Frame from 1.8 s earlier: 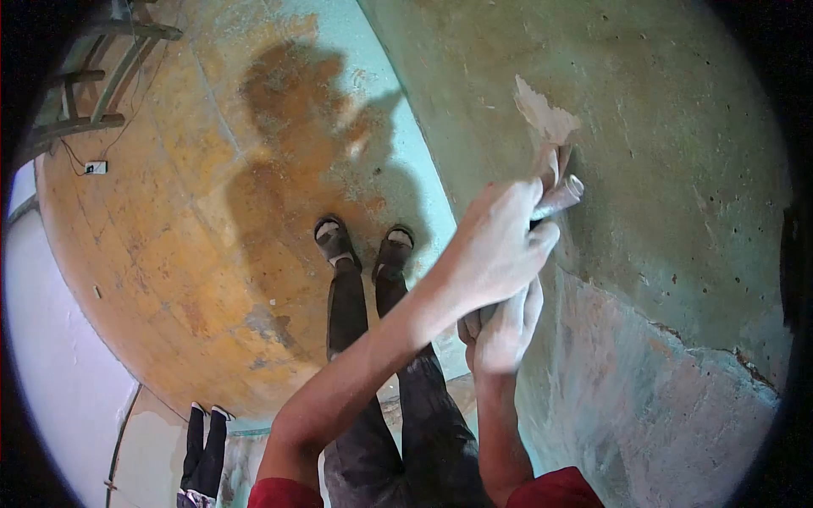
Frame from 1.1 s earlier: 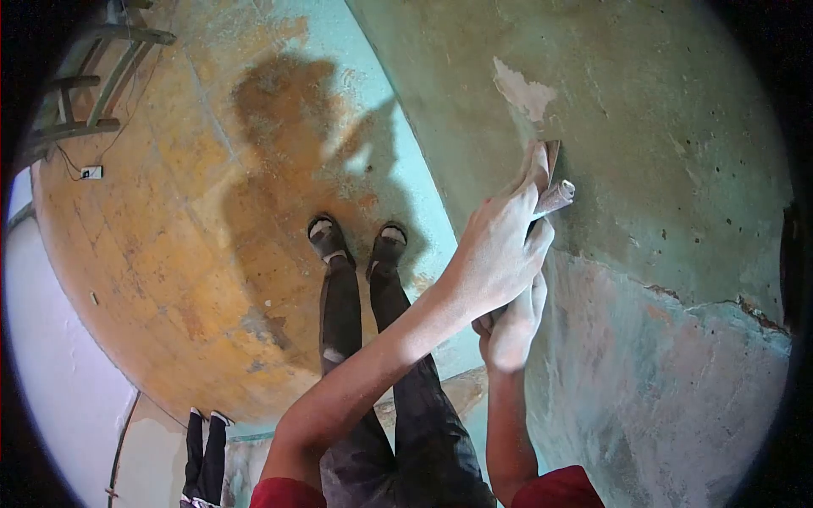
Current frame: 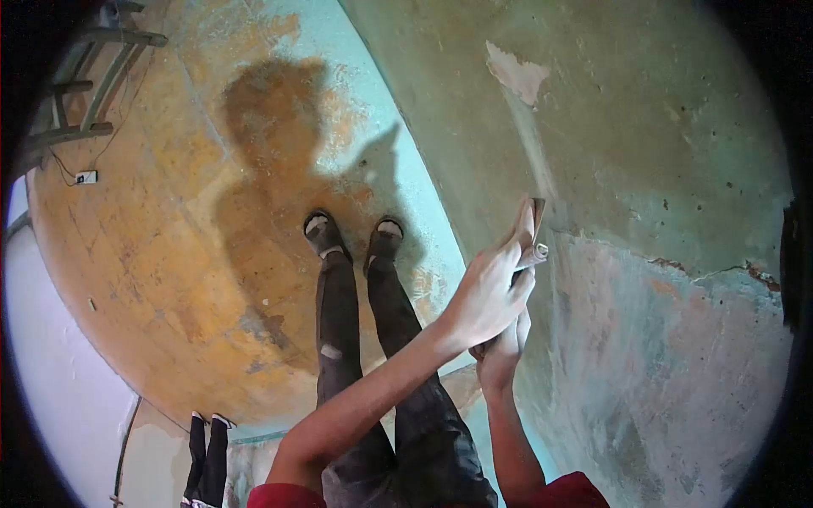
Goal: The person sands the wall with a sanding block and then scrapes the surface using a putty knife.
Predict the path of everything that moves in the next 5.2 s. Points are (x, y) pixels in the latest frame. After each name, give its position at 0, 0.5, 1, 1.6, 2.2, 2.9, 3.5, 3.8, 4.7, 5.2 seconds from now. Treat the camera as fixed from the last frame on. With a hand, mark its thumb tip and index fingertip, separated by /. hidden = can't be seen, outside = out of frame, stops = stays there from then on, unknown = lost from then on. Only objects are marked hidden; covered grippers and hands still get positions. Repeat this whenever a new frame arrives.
metal putty knife: (536, 218) (563, 224) (561, 217) (565, 218) (574, 229) (579, 235) (585, 235) (583, 236) (570, 203) (595, 241)
folded sandpaper sanding block: (532, 257) (551, 263) (552, 251) (561, 253) (570, 265) (572, 267) (575, 266) (574, 267) (568, 232) (589, 272)
left hand: (534, 261)/(529, 216) (536, 273)/(549, 207) (535, 261)/(543, 195) (546, 264)/(550, 197) (558, 273)/(557, 216) (557, 277)/(559, 215) (564, 278)/(560, 228) (569, 274)/(563, 250) (565, 254)/(551, 259) (582, 280)/(572, 271)
right hand: (508, 297)/(493, 286) (490, 302)/(498, 281) (491, 308)/(499, 280) (504, 311)/(505, 284) (525, 323)/(515, 289) (516, 334)/(506, 300) (526, 334)/(520, 299) (526, 332)/(513, 304) (533, 316)/(519, 293) (538, 344)/(526, 314)

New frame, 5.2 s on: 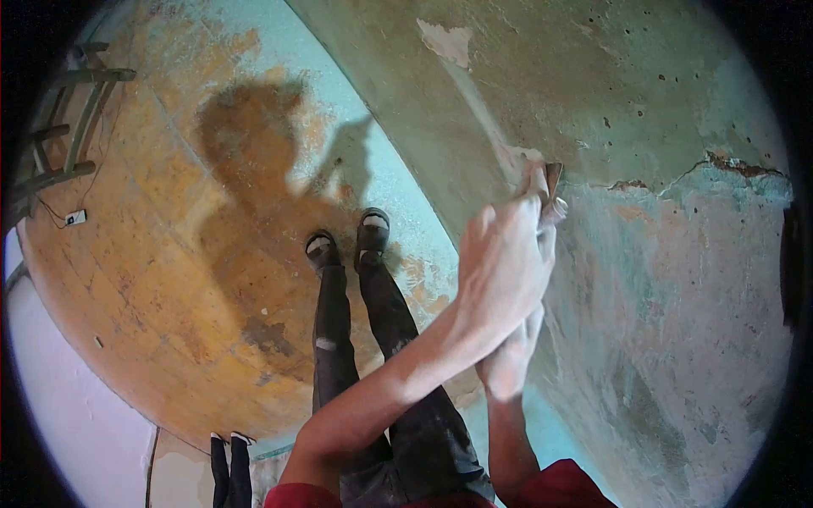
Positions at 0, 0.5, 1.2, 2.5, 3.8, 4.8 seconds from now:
metal putty knife: (553, 182) (564, 199) (542, 156) (591, 201) (541, 162) (540, 206)
folded sandpaper sanding block: (553, 213) (564, 234) (547, 187) (591, 252) (543, 200) (536, 244)
left hand: (546, 222)/(536, 216) (561, 223)/(547, 222) (543, 198)/(528, 207) (587, 255)/(564, 181) (554, 206)/(526, 181) (541, 243)/(530, 240)
right hand: (512, 295)/(498, 269) (532, 300)/(516, 269) (492, 293)/(513, 255) (564, 314)/(546, 279) (519, 278)/(498, 263) (500, 293)/(487, 273)

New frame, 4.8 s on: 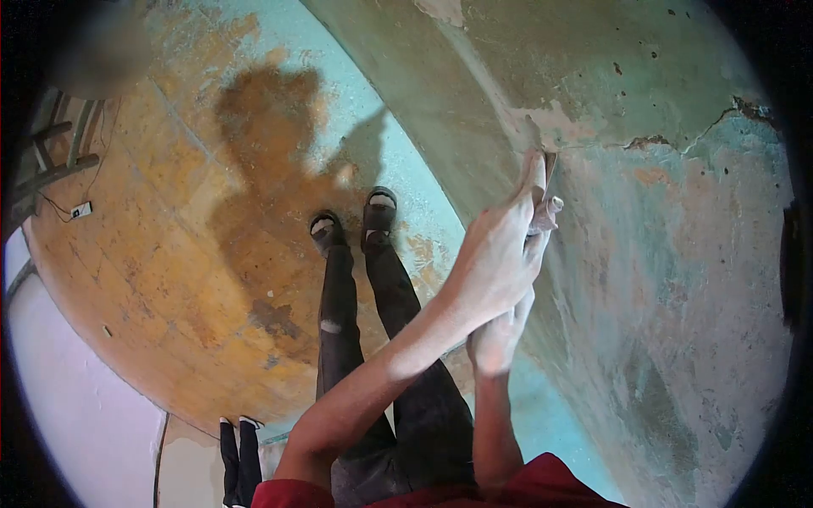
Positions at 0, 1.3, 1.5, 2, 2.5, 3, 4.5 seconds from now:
metal putty knife: (549, 174) (551, 165) (552, 170) (531, 128) (524, 126) (539, 146) (544, 173)
folded sandpaper sanding block: (545, 216) (550, 200) (548, 208) (531, 170) (536, 162) (545, 184) (539, 225)
left hand: (550, 214)/(538, 212) (552, 198)/(538, 187) (550, 211)/(535, 165) (537, 176)/(525, 177) (532, 193)/(510, 131) (543, 192)/(537, 175) (534, 235)/(522, 151)
right hand: (505, 270)/(491, 249) (511, 266)/(493, 250) (513, 266)/(493, 247) (509, 233)/(482, 222) (515, 234)/(497, 216) (521, 250)/(506, 222) (494, 258)/(505, 229)

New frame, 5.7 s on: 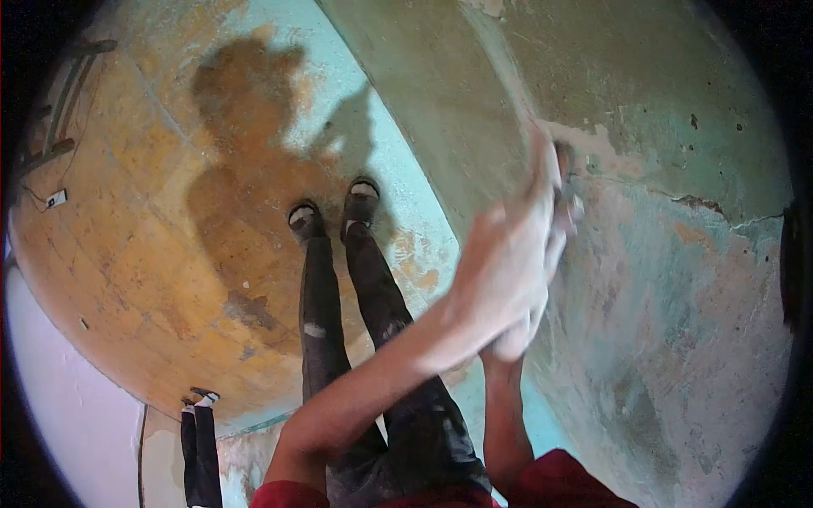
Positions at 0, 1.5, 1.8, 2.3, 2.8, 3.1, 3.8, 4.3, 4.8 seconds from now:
metal putty knife: (561, 165) (479, 339) (395, 349) (453, 327) (461, 333) (463, 335) (460, 329) stops
folded sandpaper sanding block: (567, 216) (372, 249) (401, 138) (488, 45) (533, 130) (533, 127) (525, 147) (531, 153) (552, 191)
left hand: (560, 221)/(541, 134) (370, 214)/(374, 220) (410, 104)/(422, 116) outside (522, 108)/(498, 79) (512, 95)/(489, 77) (533, 146)/(519, 126) (537, 171)/(514, 139) (554, 196)/(536, 148)
right hand: (511, 275)/(501, 247) (475, 347)/(469, 356) (407, 380)/(403, 374) (459, 349)/(455, 354) (463, 346)/(458, 354) (468, 346)/(463, 357) (468, 341)/(464, 355) (463, 349)/(461, 349) (461, 352)/(460, 341)

